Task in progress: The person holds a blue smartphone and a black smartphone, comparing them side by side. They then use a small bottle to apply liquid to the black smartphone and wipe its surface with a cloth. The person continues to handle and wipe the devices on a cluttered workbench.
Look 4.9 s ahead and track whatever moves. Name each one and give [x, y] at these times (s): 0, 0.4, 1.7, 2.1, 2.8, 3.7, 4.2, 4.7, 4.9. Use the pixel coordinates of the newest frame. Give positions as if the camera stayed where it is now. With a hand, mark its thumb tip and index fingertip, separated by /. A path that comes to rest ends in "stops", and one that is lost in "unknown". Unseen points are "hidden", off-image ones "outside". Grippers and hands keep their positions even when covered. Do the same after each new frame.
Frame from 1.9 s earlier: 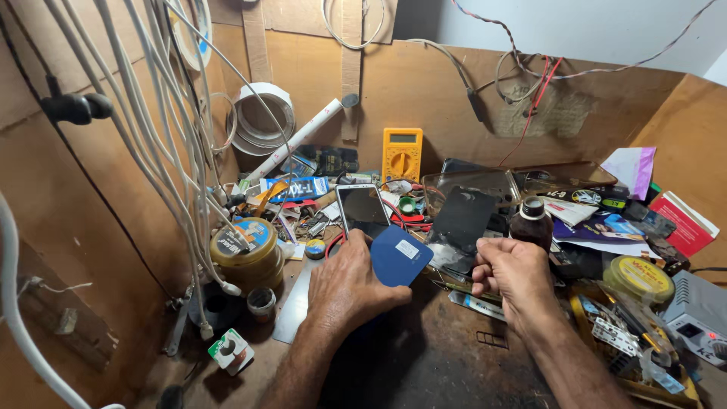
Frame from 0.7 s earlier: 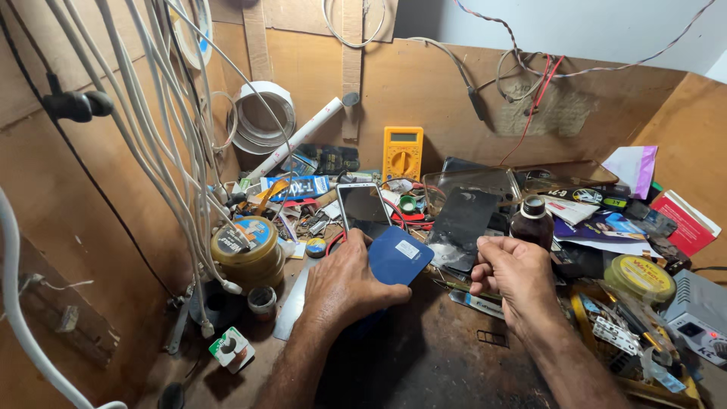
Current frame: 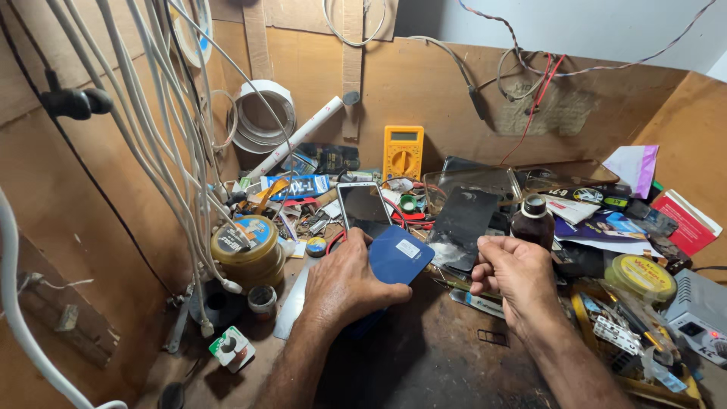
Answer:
blue smartphone: [386, 268] [386, 268] [388, 267] [388, 267] [389, 266] [384, 255] stops
black smartphone screen panel: [462, 227] [462, 226] [464, 223] [468, 217] [470, 211] [459, 200] [475, 208] [476, 203] [471, 203]
left hand: [403, 297]/[363, 250] [403, 297]/[363, 249] [404, 296]/[364, 248] [405, 297]/[365, 248] [407, 295]/[366, 247] [404, 277]/[360, 230] stops
right hand: [482, 239]/[476, 247] [482, 238]/[474, 246] [481, 238]/[476, 240] [481, 243]/[475, 245] [479, 241]/[477, 242] [447, 226]/[447, 233] [445, 233]/[442, 241] [439, 233]/[434, 240] [435, 231]/[431, 233]

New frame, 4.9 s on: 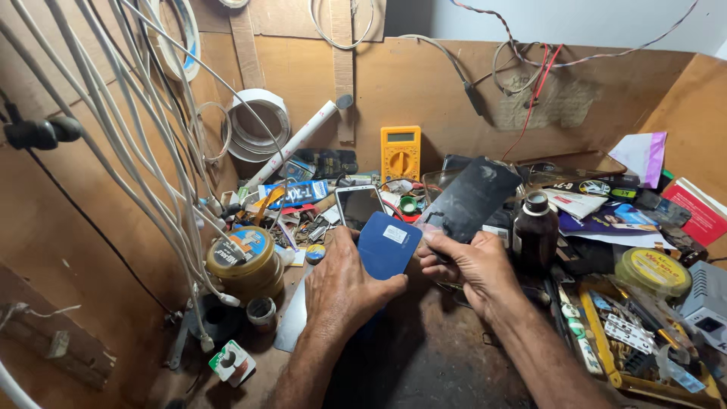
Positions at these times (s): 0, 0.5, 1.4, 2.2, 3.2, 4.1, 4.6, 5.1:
black smartphone screen panel: [468, 204] [474, 208] [476, 210] [470, 222] [478, 214] [477, 212] [480, 217] [474, 211]
right hand: [433, 234]/[428, 236] [430, 239]/[427, 245] [440, 230]/[434, 234] [447, 251]/[458, 250] [430, 237]/[434, 253] [424, 236]/[426, 240] [426, 241]/[430, 242] [428, 243]/[429, 249]

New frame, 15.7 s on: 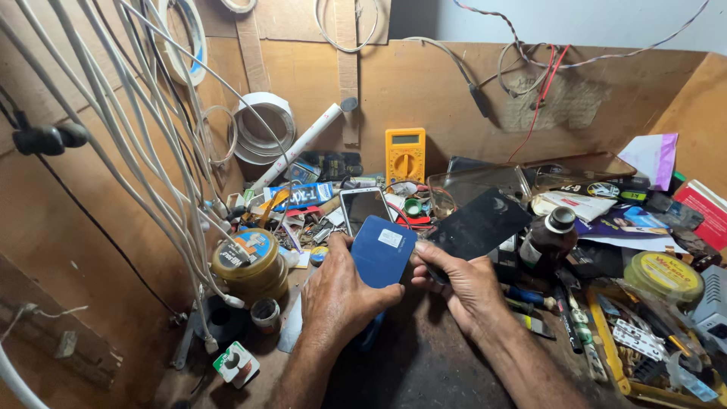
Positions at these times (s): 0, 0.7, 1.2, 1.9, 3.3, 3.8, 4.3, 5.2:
blue smartphone: [373, 267] [381, 276] [380, 281] [391, 294] [390, 262] [385, 243] [384, 258] [388, 272]
black smartphone screen panel: [476, 229] [486, 220] [466, 210] [455, 209] [483, 190] [485, 195] [448, 208] [449, 218]
left hand: [396, 293]/[347, 245] [400, 307]/[359, 244] [407, 311]/[368, 250] [419, 323]/[394, 258] [308, 217]/[267, 207] [302, 203]/[333, 191] [331, 201]/[344, 196] [345, 207]/[361, 204]
right hand: [424, 246]/[423, 250] [438, 248]/[434, 247] [435, 252]/[434, 255] [431, 248]/[435, 255] [453, 241]/[449, 238] [444, 240]/[445, 235] [442, 249]/[440, 254] [431, 267]/[430, 265]

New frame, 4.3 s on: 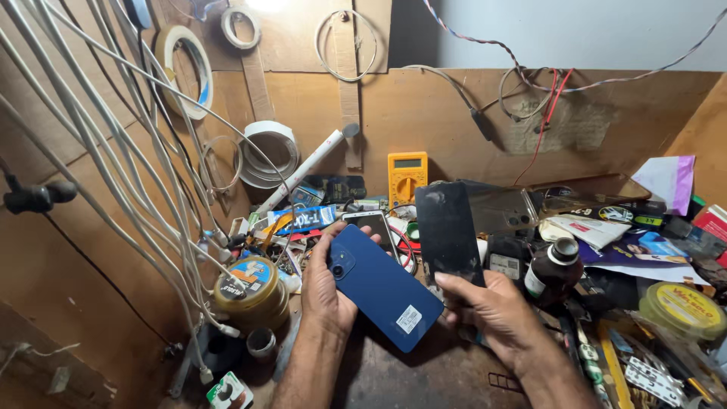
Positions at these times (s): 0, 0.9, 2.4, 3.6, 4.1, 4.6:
blue smartphone: [384, 286] [388, 302] [387, 312] stops
left hand: [331, 229]/[344, 224] [345, 236]/[361, 232] [349, 244]/[365, 242] [344, 243]/[360, 240] stops
right hand: [442, 278]/[441, 283] [431, 297]/[431, 294] [423, 303]/[424, 303] stops

